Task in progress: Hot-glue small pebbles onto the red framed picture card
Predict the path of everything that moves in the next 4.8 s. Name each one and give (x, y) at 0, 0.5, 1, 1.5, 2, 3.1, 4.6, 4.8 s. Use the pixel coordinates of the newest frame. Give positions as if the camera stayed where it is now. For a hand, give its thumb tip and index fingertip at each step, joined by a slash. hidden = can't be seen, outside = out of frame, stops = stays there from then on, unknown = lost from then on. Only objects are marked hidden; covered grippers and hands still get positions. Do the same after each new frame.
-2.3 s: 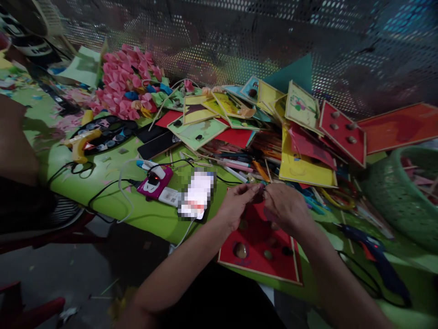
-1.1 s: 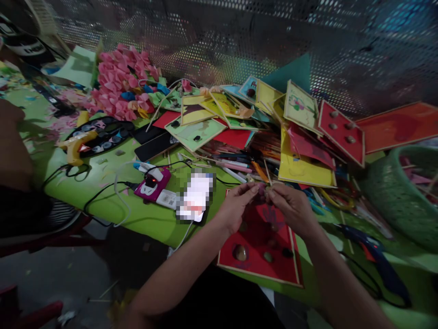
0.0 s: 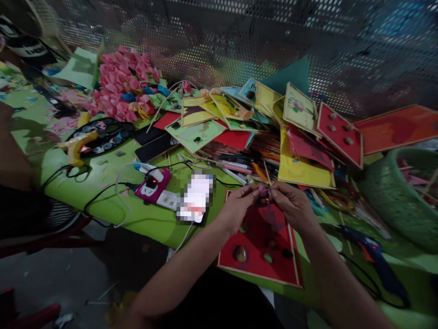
small pink pebble: (264, 191) (260, 189) (266, 188) (257, 185) (255, 184) (258, 187) (281, 184) (296, 193)
left hand: (266, 190)/(266, 189) (265, 189)/(264, 187) (268, 192)/(267, 188) (262, 187)/(257, 182) (261, 188)/(255, 182) (263, 188)/(260, 184) (243, 181)/(242, 176) (238, 179)/(236, 174)
right hand: (272, 190)/(274, 201) (267, 190)/(266, 187) (268, 189)/(268, 191) (273, 184)/(273, 171) (273, 185)/(275, 193) (260, 196)/(257, 183) (278, 190)/(285, 180) (295, 200)/(301, 188)

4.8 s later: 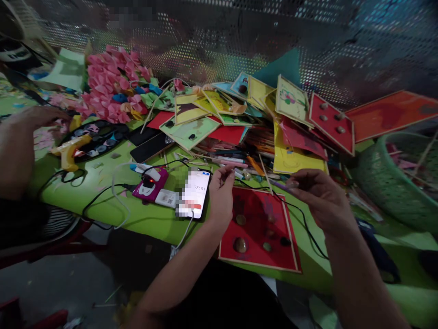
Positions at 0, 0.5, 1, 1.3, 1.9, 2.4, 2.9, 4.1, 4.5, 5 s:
small pink pebble: (291, 184) (286, 216) (280, 214) (280, 215) stops
small beige pebble: (246, 175) (246, 175) (246, 175) (246, 175) (247, 174) (245, 173) (252, 176) (253, 177) stops
left hand: (235, 174)/(232, 169) (239, 176)/(236, 168) (241, 176)/(238, 169) (240, 176)/(238, 169) (233, 174)/(229, 167) (245, 181)/(243, 169) (253, 183)/(255, 175) (250, 182)/(253, 176) stops
right hand: (290, 190)/(296, 179) (285, 218)/(286, 214) (280, 216)/(279, 213) (281, 216)/(280, 209) (252, 178)/(247, 172) (250, 177)/(252, 174) (256, 178)/(256, 176) (257, 180)/(257, 186) stops

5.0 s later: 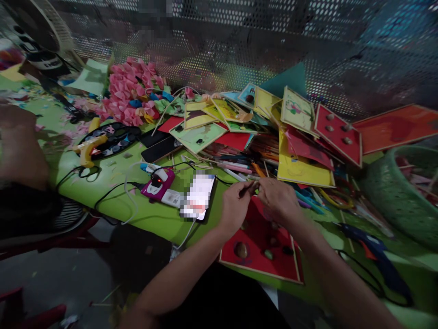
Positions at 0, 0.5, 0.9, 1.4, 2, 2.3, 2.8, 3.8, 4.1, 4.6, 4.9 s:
left hand: (253, 188)/(257, 182) (252, 190)/(258, 185) (252, 188)/(257, 181) (252, 190)/(257, 184) (253, 188)/(257, 182) (253, 190)/(259, 184) (253, 188)/(256, 181) (254, 187)/(257, 180) (256, 184)/(257, 178) (254, 182)/(250, 175) (252, 181)/(247, 176)
right hand: (261, 185)/(259, 191) (259, 186)/(260, 195) (261, 185)/(259, 191) (259, 186)/(263, 195) (259, 184)/(258, 192) (261, 185)/(260, 193) (259, 185)/(259, 193) (260, 186)/(260, 194) (263, 185)/(266, 195) (263, 182)/(263, 192) (267, 177)/(268, 187)

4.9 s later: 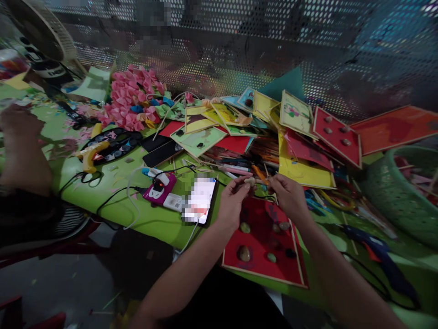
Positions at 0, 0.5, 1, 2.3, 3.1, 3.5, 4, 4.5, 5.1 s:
small beige pebble: (251, 182) (253, 183) (253, 183) (269, 218) (277, 218) (271, 224) (270, 223) (270, 224) (273, 224)
left hand: (253, 184)/(248, 179) (256, 188)/(253, 181) (257, 189)/(254, 178) (255, 185)/(254, 178) (257, 187)/(256, 180) (272, 225)/(271, 222) (269, 228)/(269, 225) (269, 225)/(269, 227) (275, 224)/(276, 217)
right hand: (268, 179)/(269, 189) (256, 187)/(257, 187) (259, 185)/(258, 183) (272, 229)/(267, 222) (280, 228)/(278, 219) (324, 249)/(322, 250) (322, 258)/(322, 258) (324, 259)/(324, 258) (329, 259)/(327, 258)

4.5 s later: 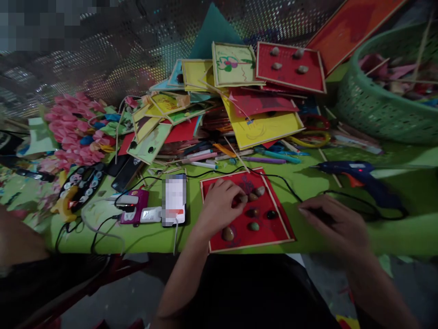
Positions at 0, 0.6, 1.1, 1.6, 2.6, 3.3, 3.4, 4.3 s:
small pink pebble: (260, 191) (260, 191) (259, 189) (260, 182) (240, 160) (242, 161) stops
dark blue hot glue gun: (359, 175) (359, 175) (357, 171) (354, 172) hidden (310, 160) (307, 160) (303, 161)
left hand: (243, 200)/(244, 202) (246, 197)/(246, 189) (261, 194)/(257, 189) (265, 187)/(264, 186) (238, 161)/(241, 156) (240, 162)/(241, 157) (241, 163)/(240, 159) (242, 163)/(242, 161)
right hand: (302, 211)/(301, 210) (305, 210)/(303, 209) (385, 192)/(388, 185) (365, 182)/(367, 172) unknown

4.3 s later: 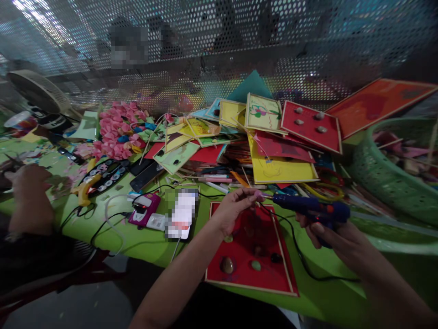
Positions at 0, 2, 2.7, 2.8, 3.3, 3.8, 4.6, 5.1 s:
dark blue hot glue gun: (316, 210) hidden (314, 211) (314, 211) (313, 212) (312, 212) (348, 203) (342, 203)
left hand: (258, 197)/(257, 193) (258, 196)/(256, 193) (261, 200)/(258, 196) (261, 199)/(258, 196) (260, 198)/(259, 195) (257, 195)/(255, 191) (276, 227)/(273, 226) (272, 228)/(270, 228)

